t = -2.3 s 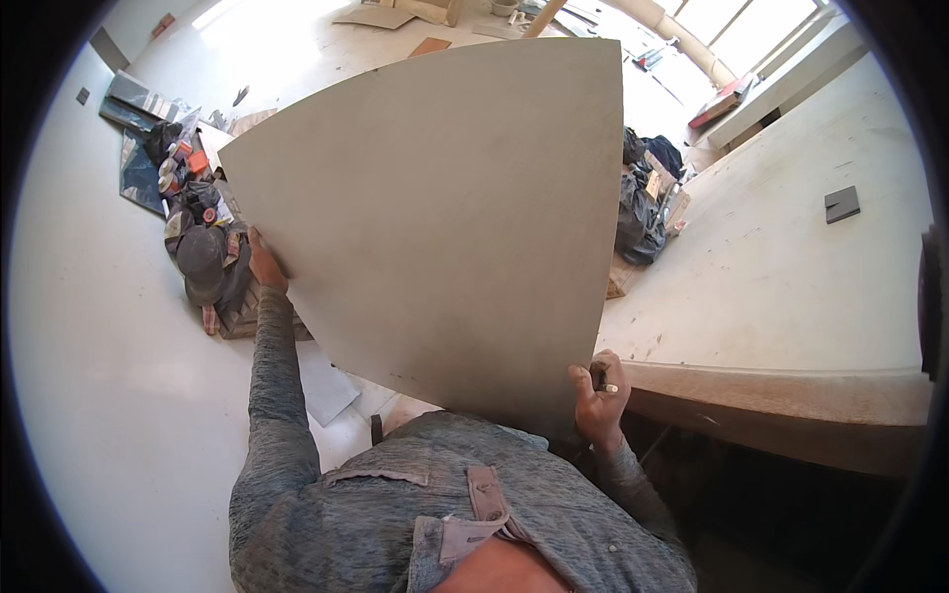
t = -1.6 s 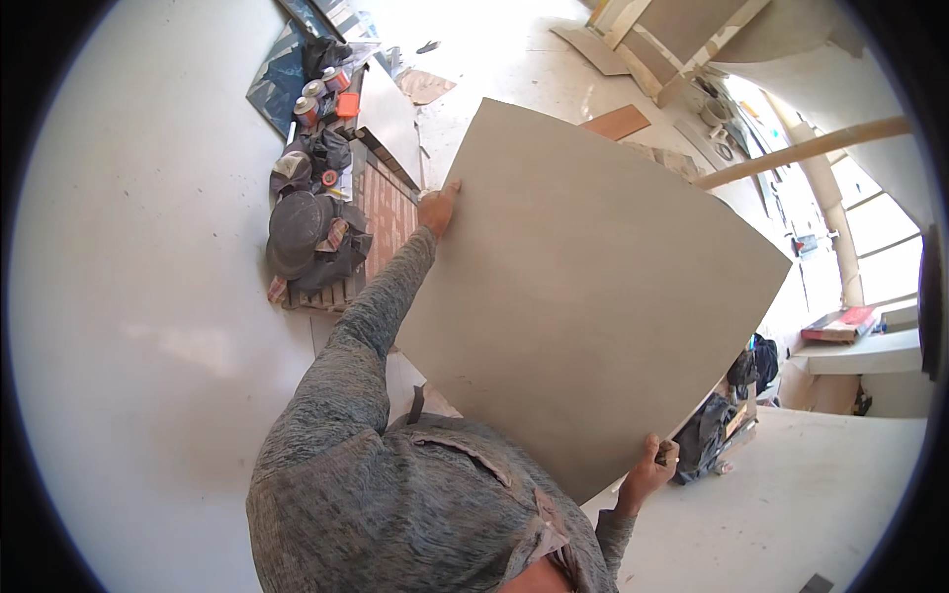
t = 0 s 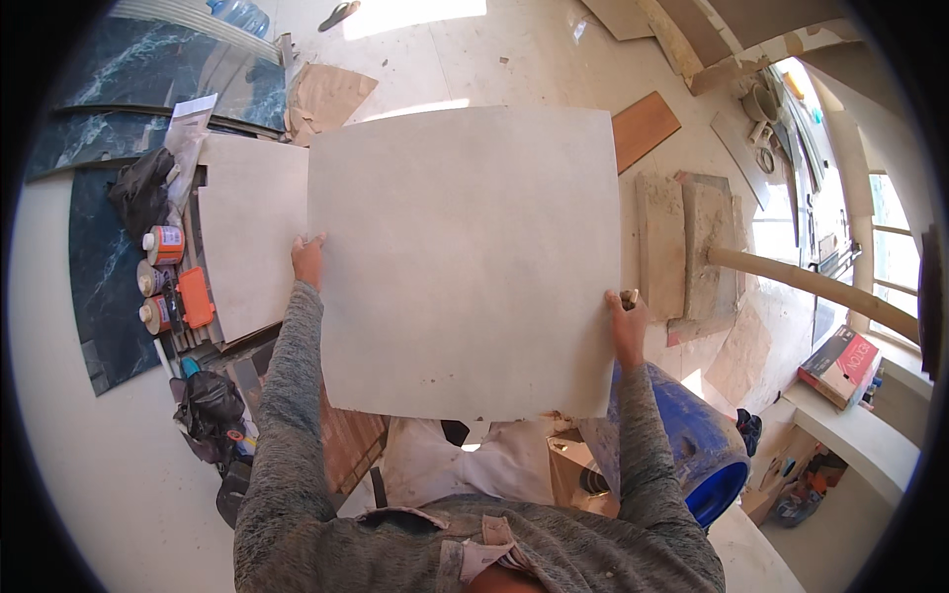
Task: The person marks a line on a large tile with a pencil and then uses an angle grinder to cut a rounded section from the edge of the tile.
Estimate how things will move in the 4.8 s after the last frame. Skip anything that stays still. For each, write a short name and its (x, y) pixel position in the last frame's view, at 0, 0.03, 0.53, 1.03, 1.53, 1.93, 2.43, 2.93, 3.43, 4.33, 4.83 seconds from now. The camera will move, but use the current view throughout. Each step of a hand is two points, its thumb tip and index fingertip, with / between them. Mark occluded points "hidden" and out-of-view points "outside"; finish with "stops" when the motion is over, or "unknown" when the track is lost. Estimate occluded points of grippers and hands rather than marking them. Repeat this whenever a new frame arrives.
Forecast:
large grey square tile: (466, 259) (463, 253) (458, 226) (453, 217) (454, 221) (450, 221) (449, 219) (453, 217) (454, 207) (449, 197) (449, 197)
black marking pencil with pale end: (629, 299) (621, 288) (563, 228) (546, 218) (544, 217) (543, 218) (549, 237) (554, 247) (554, 241) (588, 242) (620, 244)
left hand: (320, 230)/(308, 231) (321, 226)/(309, 228) (360, 219)/(353, 219) (367, 212)/(359, 211) (371, 214)/(364, 214) (370, 218)/(360, 217) (368, 243)/(363, 252) (385, 273)/(372, 276) (392, 267)/(386, 269) (369, 290)/(357, 293) (241, 397)/(237, 412)
right hand: (611, 292)/(613, 301) (606, 282)/(609, 291) (549, 226)/(555, 233) (537, 217)/(543, 222) (534, 214)/(541, 221) (534, 216)/(542, 223) (543, 237)/(547, 240) (546, 248)/(551, 253) (551, 241)/(555, 245) (605, 279)/(607, 283) (607, 254)/(610, 259)

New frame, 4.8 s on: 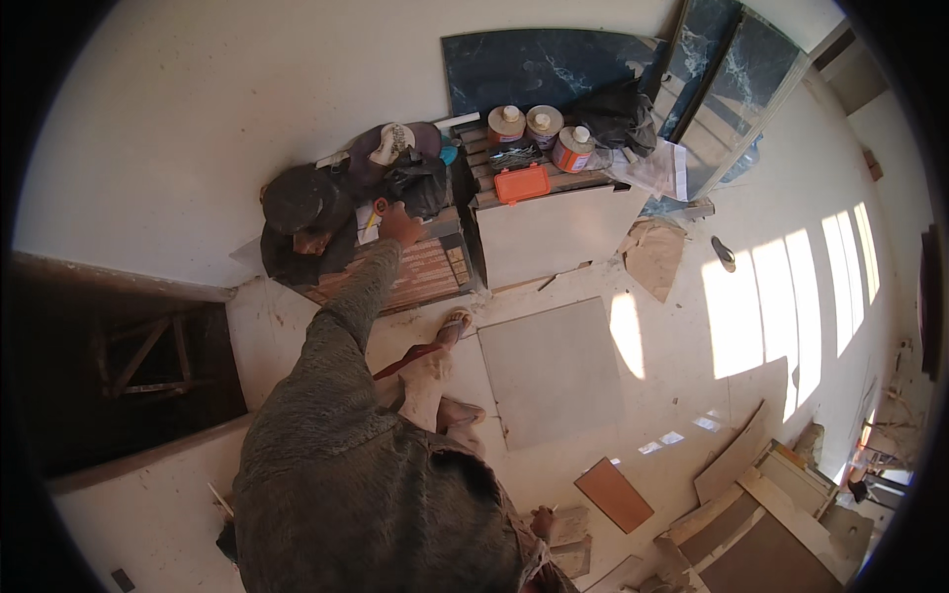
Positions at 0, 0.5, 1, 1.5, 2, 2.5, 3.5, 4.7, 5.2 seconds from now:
black marking pencil with pale end: (550, 513) (567, 444) (657, 276) (659, 129) (679, 155) (680, 160) (619, 210) (552, 377) (533, 393)
left hand: (420, 220)/(399, 206) (547, 187)/(540, 178) (620, 118)/(624, 96) (590, 110)/(600, 111) (575, 97)/(593, 98) (577, 85)/(592, 84) (489, 245)/(488, 241) (384, 339)/(382, 332) (394, 251)/(383, 238)
right hand: (542, 506)/(537, 507) (563, 437)/(560, 440) (649, 267)/(647, 270) (651, 130)/(656, 128) (669, 148)/(671, 154) (669, 155)/(673, 155) (605, 205)/(611, 206) (535, 373)/(542, 370) (518, 391)/(525, 389)

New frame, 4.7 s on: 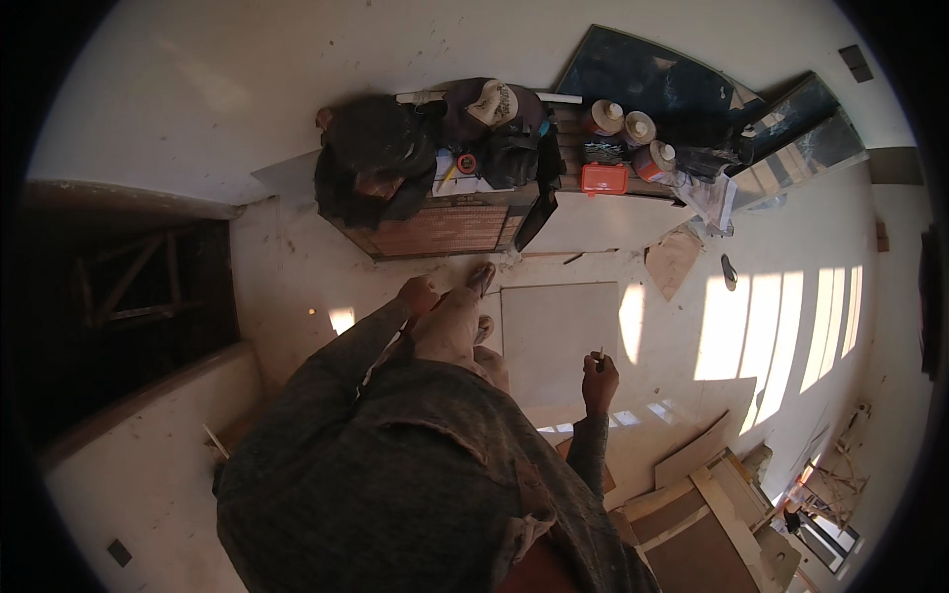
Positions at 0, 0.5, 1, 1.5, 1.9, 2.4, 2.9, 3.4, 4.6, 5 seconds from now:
black marking pencil with pale end: (599, 363) (580, 374) (568, 353) (554, 420) (518, 463) (487, 422) (492, 391) stops
left hand: (436, 294)/(431, 286) (465, 209)/(451, 191) (454, 227)/(444, 213) (419, 323)/(430, 313) (409, 350)/(409, 342) (490, 349)/(492, 344) (515, 356)/(521, 354) (526, 342)/(533, 344) stops
right hand: (587, 357)/(590, 355) (569, 371)/(571, 369) (559, 349)/(558, 352) (571, 405)/(560, 399) (535, 469)/(524, 450) (493, 413)/(494, 414) (502, 388)/(501, 389) stops

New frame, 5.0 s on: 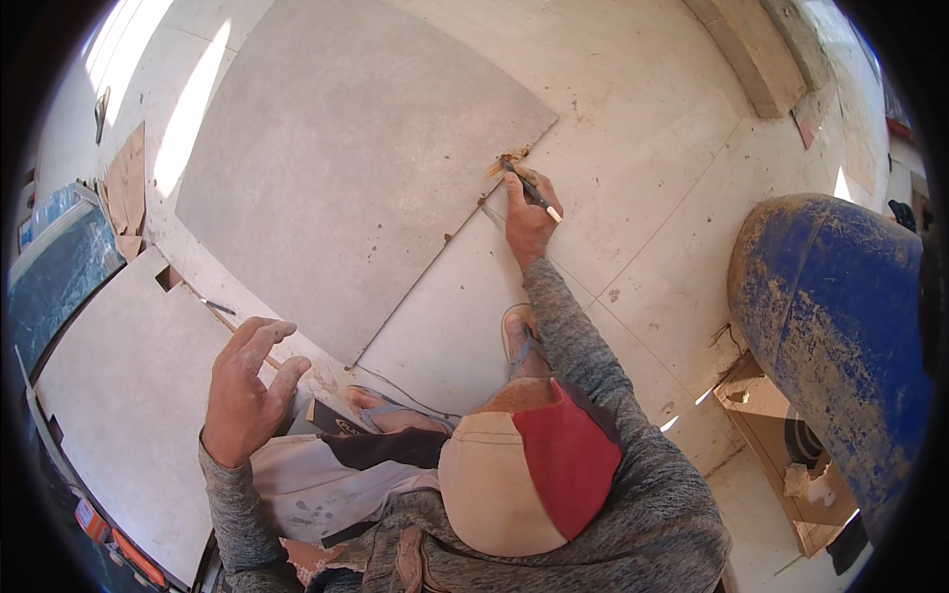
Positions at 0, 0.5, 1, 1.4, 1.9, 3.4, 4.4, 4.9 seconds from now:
right hand: (509, 177)/(515, 170) (505, 177)/(510, 170) (503, 177)/(508, 169) (501, 175)/(505, 170) (499, 177)/(504, 169) (493, 180)/(497, 174) (494, 187)/(498, 182) (498, 191)/(499, 186)

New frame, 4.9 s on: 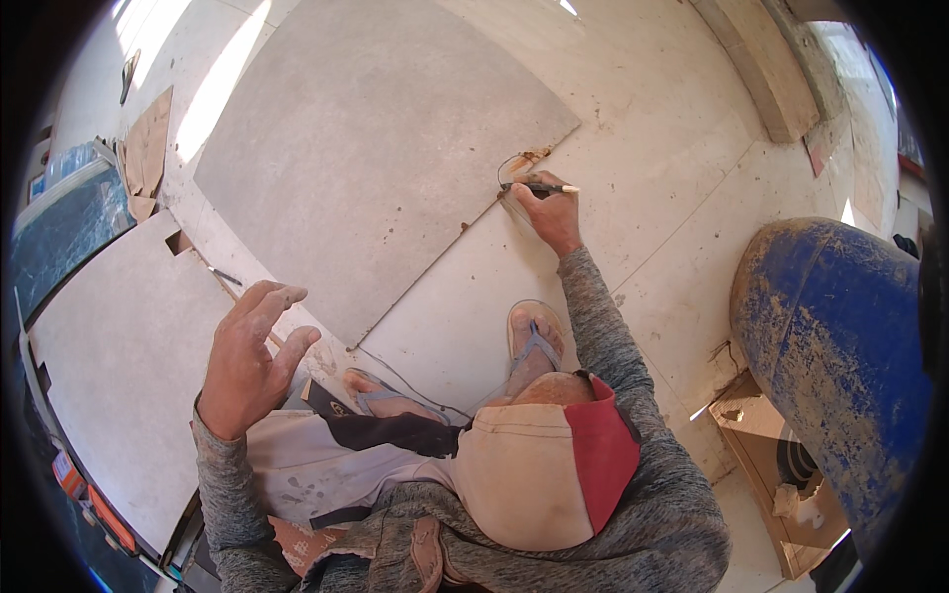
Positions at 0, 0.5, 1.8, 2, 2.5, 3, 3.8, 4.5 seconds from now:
right hand: (516, 188)/(518, 183) (515, 186)/(518, 182) (513, 176)/(516, 170) (516, 173)/(519, 167) (516, 172)/(520, 165) (524, 169)/(529, 162) (527, 172)/(532, 166) (533, 169)/(538, 167)

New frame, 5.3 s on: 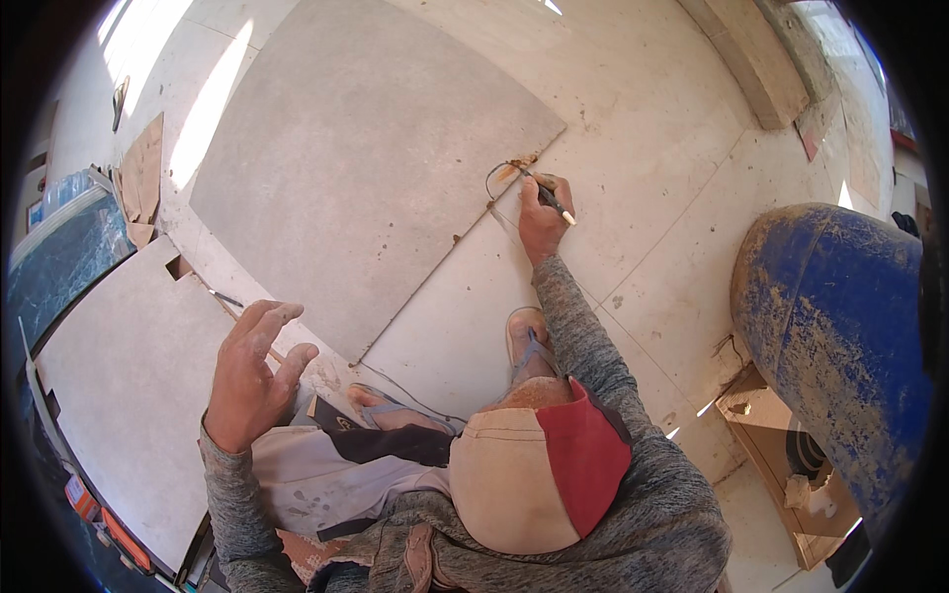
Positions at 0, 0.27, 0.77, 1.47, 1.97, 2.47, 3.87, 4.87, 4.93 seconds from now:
large grey square tile: (365, 159) (365, 159) (365, 159) (365, 159) (351, 167) (341, 170) hidden hidden hidden
black marking pencil with pale end: (549, 197) (549, 197) (549, 197) (578, 201) (576, 211) (576, 211) hidden hidden hidden
left hand: (306, 352)/(295, 314) (306, 353)/(294, 313) (308, 353)/(294, 313) (240, 308)/(238, 289) (321, 315)/(315, 321) (308, 299)/(321, 302) (44, 418)/(68, 407) unknown
right hand: (529, 179)/(536, 179) (528, 178)/(535, 178) (531, 179)/(536, 178) (571, 210)/(588, 196) (523, 92)/(535, 75) (499, 65)/(525, 64) unknown

